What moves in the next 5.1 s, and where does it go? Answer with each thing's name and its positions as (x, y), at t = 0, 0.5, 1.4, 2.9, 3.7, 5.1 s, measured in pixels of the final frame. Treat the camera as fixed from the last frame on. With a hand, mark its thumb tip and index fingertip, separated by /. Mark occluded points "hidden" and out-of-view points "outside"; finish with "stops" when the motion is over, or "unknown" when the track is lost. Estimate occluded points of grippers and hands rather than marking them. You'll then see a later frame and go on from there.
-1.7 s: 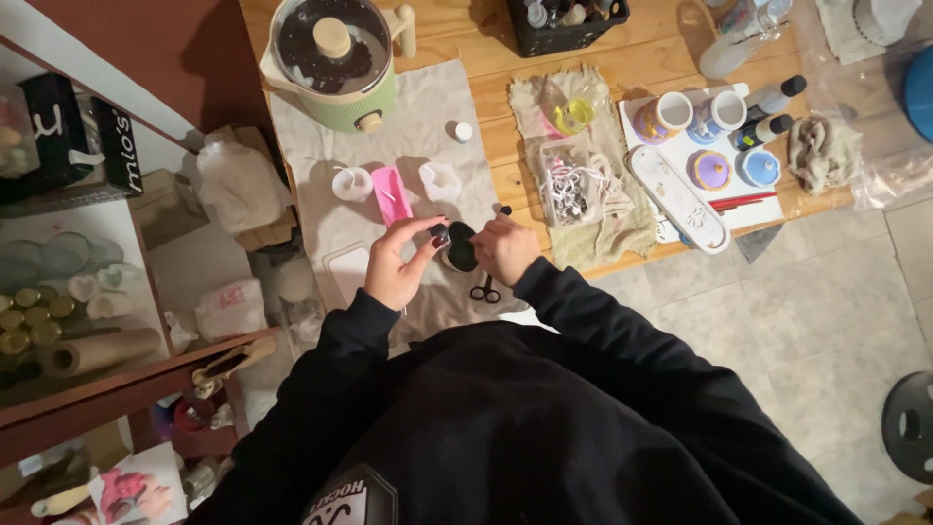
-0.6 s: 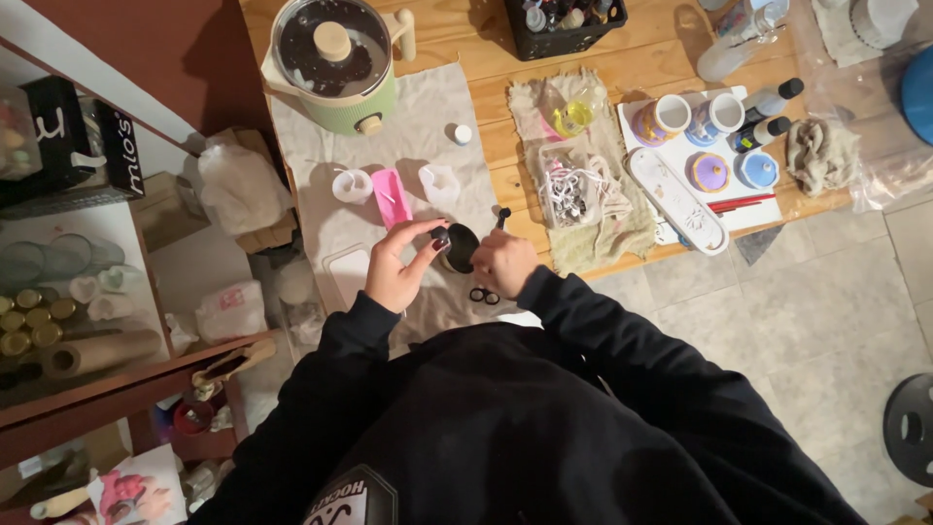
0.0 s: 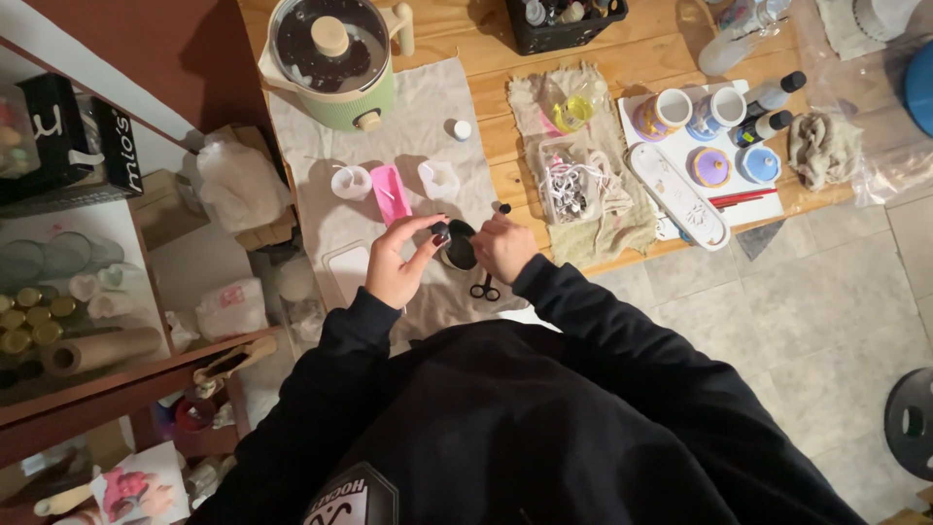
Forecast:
small black bottle-like item with shiny end: (439, 233) (438, 234) (432, 225) (460, 325) (479, 293) (479, 293)
wooden stir stick: hidden hidden (478, 244) (481, 251) (496, 244) (503, 244)
glass pot lid with cream knob: (329, 39) (329, 39) (329, 39) (329, 39) (329, 39) (349, 36)
left hand: (438, 238)/(440, 218) (437, 238)/(439, 218) (427, 228)/(427, 208) (463, 323)/(483, 309) (428, 267)/(436, 256) (360, 48)/(351, 27)
right hand: (479, 252)/(475, 246) (479, 262)/(477, 258) (497, 253)/(493, 247) (501, 260)/(497, 255) (525, 246)/(521, 237) (528, 250)/(525, 241)

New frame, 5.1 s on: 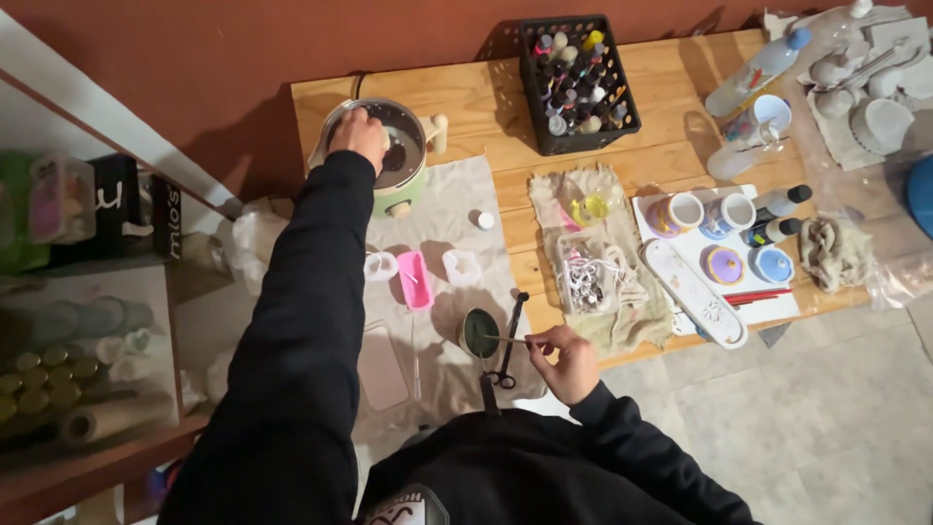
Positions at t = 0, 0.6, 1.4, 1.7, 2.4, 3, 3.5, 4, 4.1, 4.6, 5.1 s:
small black bottle-like item with shiny end: (488, 394) (488, 394) (488, 394) (488, 394) (488, 394) (488, 394) (488, 394) (488, 394) (488, 394) (476, 378) (461, 360)
wooden stir stick: (507, 340) (534, 327) hidden hidden (370, 151) (457, 110) (563, 209) (560, 224) (558, 231) (540, 262) (503, 304)
glass pot lid with cream knob: (373, 143) (323, 109) (419, 310) (411, 308) (413, 306) (381, 278) (370, 89) (373, 124) (366, 127) (362, 142) (362, 142)
left hand: (381, 149)/(375, 131) (326, 133)/(314, 103) (415, 321)/(420, 305) (406, 320)/(415, 305) (410, 322)/(414, 305) (378, 288)/(380, 267) (377, 89)/(361, 82) (382, 130)/(369, 120) (386, 138)/(378, 126) (474, 400)/(497, 393) (486, 395)/(496, 383)
right hand: (532, 347)/(530, 338) (544, 332)/(541, 325) (395, 122)/(395, 123) (401, 132)/(398, 132) (387, 149)/(388, 148) (502, 123)/(501, 114) (609, 230)/(603, 221) (605, 251)/(602, 242) (604, 255)/(600, 248) (587, 284)/(584, 276) (531, 312)/(531, 304)

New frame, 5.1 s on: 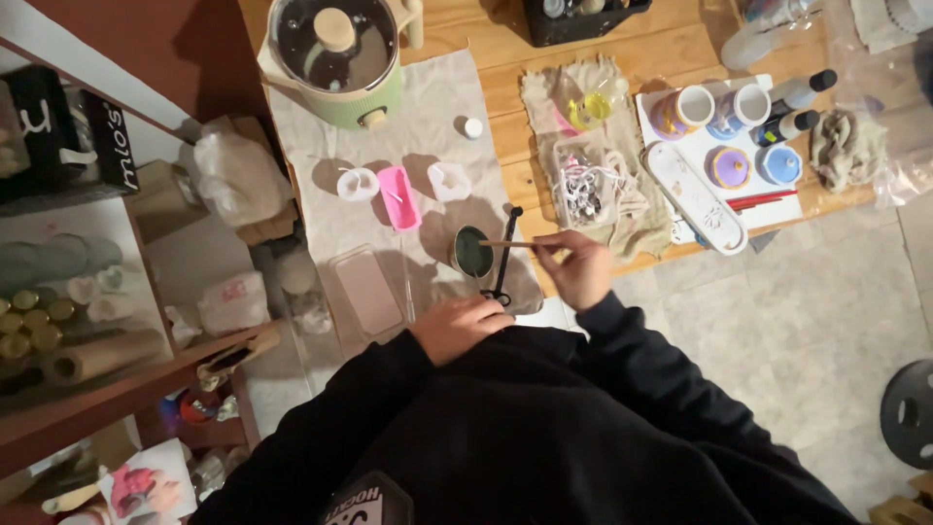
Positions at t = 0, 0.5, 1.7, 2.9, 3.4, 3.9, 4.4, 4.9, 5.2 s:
small black bottle-like item with shiny end: (464, 297) (447, 284) (447, 273) (441, 217) (443, 230) (439, 237) (436, 239) (434, 232) (443, 225)
wooden stir stick: (509, 244) hidden hidden hidden (488, 249) (465, 232) stops
black wick trimmer scissors: (506, 255) (506, 255) (506, 255) (506, 255) (506, 255) (506, 240) (462, 150) (467, 155) (467, 155)
left hand: (492, 335)/(502, 323) (454, 296)/(453, 263) (445, 284)/(449, 245) (432, 214)/(448, 197) (441, 234)/(452, 208) (438, 235)/(448, 211) (434, 236)/(442, 212) (434, 228)/(441, 205) (446, 223)/(453, 200)
right hand: (538, 248)/(538, 239) (494, 280)/(487, 272) (487, 278)/(480, 274) (484, 271)/(478, 266) (493, 248)/(496, 235) (502, 262)/(513, 264) (478, 172)/(486, 167) (463, 287)/(472, 219) (467, 272)/(489, 199)

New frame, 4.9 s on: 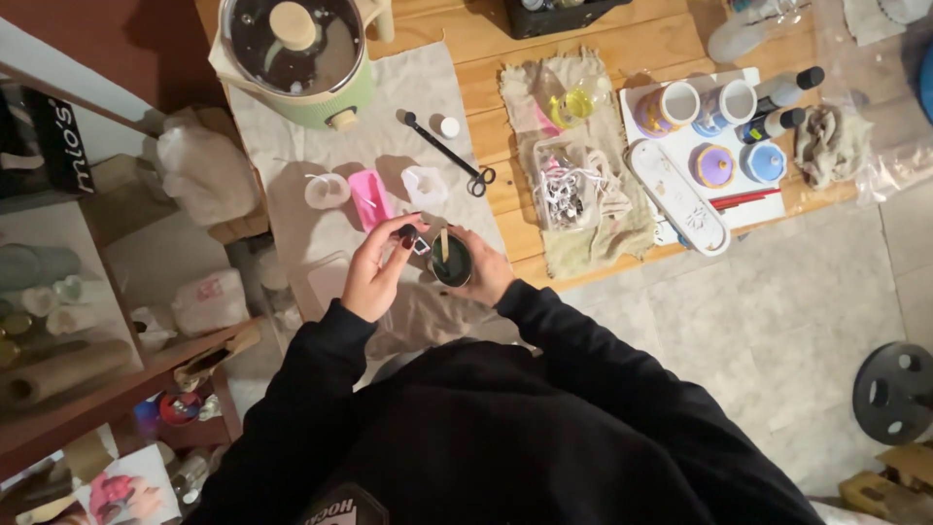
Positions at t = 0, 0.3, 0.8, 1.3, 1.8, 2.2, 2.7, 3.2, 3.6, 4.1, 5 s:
small black bottle-like item with shiny end: (413, 239) (424, 234) (472, 236) (484, 259) (478, 257) stops
small metal cup of dark wax: (450, 261) (457, 249) stops
clear plastic box of wicks: (564, 187) (564, 187) (564, 187) (564, 187) (564, 187) (564, 187) (566, 189) (476, 72) (426, 52) stops
stained beige cloth: (590, 197) (590, 197) (590, 197) (590, 197) (590, 197) (590, 197) (590, 197) (590, 197) (590, 197) (590, 197) (565, 149)
left hand: (411, 242)/(417, 217) (423, 239)/(430, 214) (476, 237)/(487, 204) (390, 281)/(396, 262) (390, 293)/(391, 276) (473, 269)/(483, 243) stops
right hand: (446, 292)/(453, 223) (449, 278)/(471, 201) (475, 252)/(478, 213) (474, 261)/(479, 252) (466, 261)/(472, 251) (479, 264)/(482, 246) (584, 221)/(583, 214) (505, 115)/(506, 103) (478, 117)/(485, 98) (471, 193)/(489, 156) (514, 164)/(510, 156)

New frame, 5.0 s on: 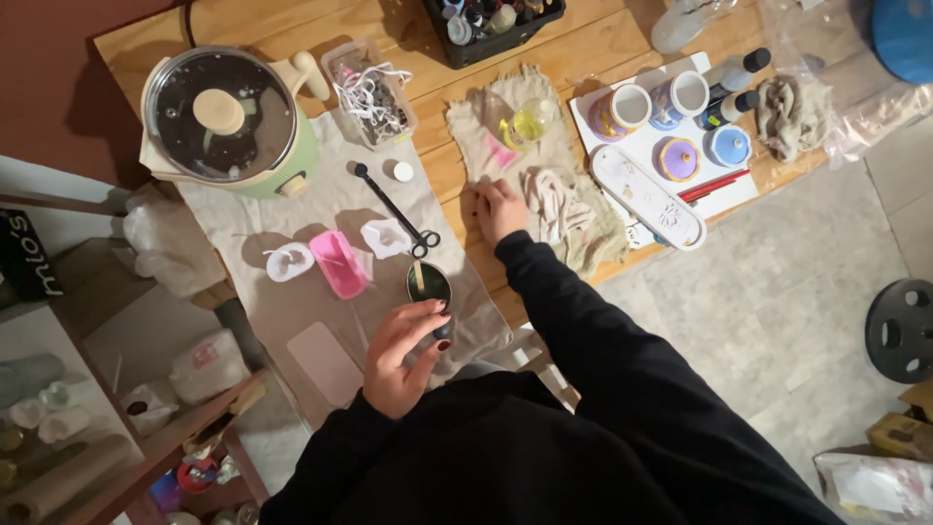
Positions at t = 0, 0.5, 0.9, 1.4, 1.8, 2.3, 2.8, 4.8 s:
small black bottle-like item with shiny end: (440, 330) (440, 334) (449, 335) (464, 345) (457, 351) (461, 315) (466, 327) (442, 303)
stained beige cloth: (531, 172) (503, 193) (504, 213) (496, 231) stops
small crumpled stained rag: (557, 206) (557, 206) (557, 206) (557, 206) (562, 238) (575, 215) stops
clear cup of yellow liquid: (519, 124) (486, 157) stops
left hand: (438, 342)/(442, 316) (440, 345)/(443, 318) (450, 345)/(453, 320) (466, 354)/(469, 330) (459, 361)/(462, 335) (439, 352)/(422, 307) (413, 355)/(410, 335) unknown
right hand: (480, 196)/(475, 188) (471, 246)/(470, 234) (532, 305)/(532, 301) (526, 305)/(537, 299) (562, 236)/(554, 223) (454, 330)/(445, 311) (459, 339)/(456, 319) (438, 318)/(432, 301)

